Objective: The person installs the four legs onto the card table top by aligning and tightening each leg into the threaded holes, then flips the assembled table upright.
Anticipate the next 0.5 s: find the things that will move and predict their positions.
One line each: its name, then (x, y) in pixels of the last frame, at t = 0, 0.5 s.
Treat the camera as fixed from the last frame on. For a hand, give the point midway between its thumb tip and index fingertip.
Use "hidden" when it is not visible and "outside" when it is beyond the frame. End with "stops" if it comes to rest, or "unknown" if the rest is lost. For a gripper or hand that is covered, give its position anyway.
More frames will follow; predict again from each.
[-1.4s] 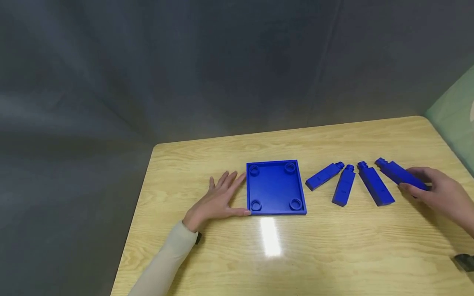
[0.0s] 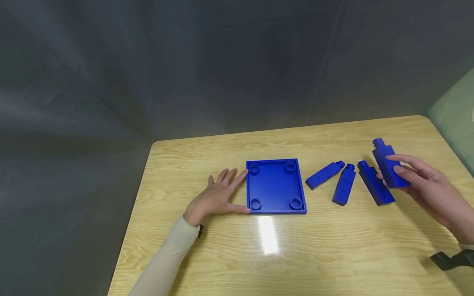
blue table leg: (390, 164) (363, 169)
right hand: (398, 163) (378, 167)

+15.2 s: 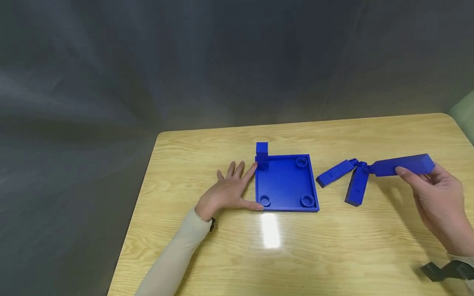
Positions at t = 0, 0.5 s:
blue table leg: (400, 166) (376, 151)
right hand: (408, 167) (385, 150)

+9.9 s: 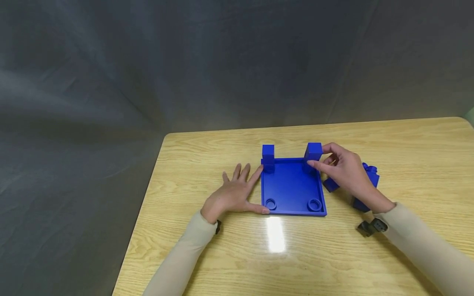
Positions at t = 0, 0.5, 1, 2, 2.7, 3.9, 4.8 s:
blue table leg: (363, 199) (363, 199) (363, 199) (366, 189) (374, 187) (403, 170) (387, 171)
right hand: (320, 160) (323, 159) (351, 162) (375, 186) (386, 193) (419, 173) (399, 170)

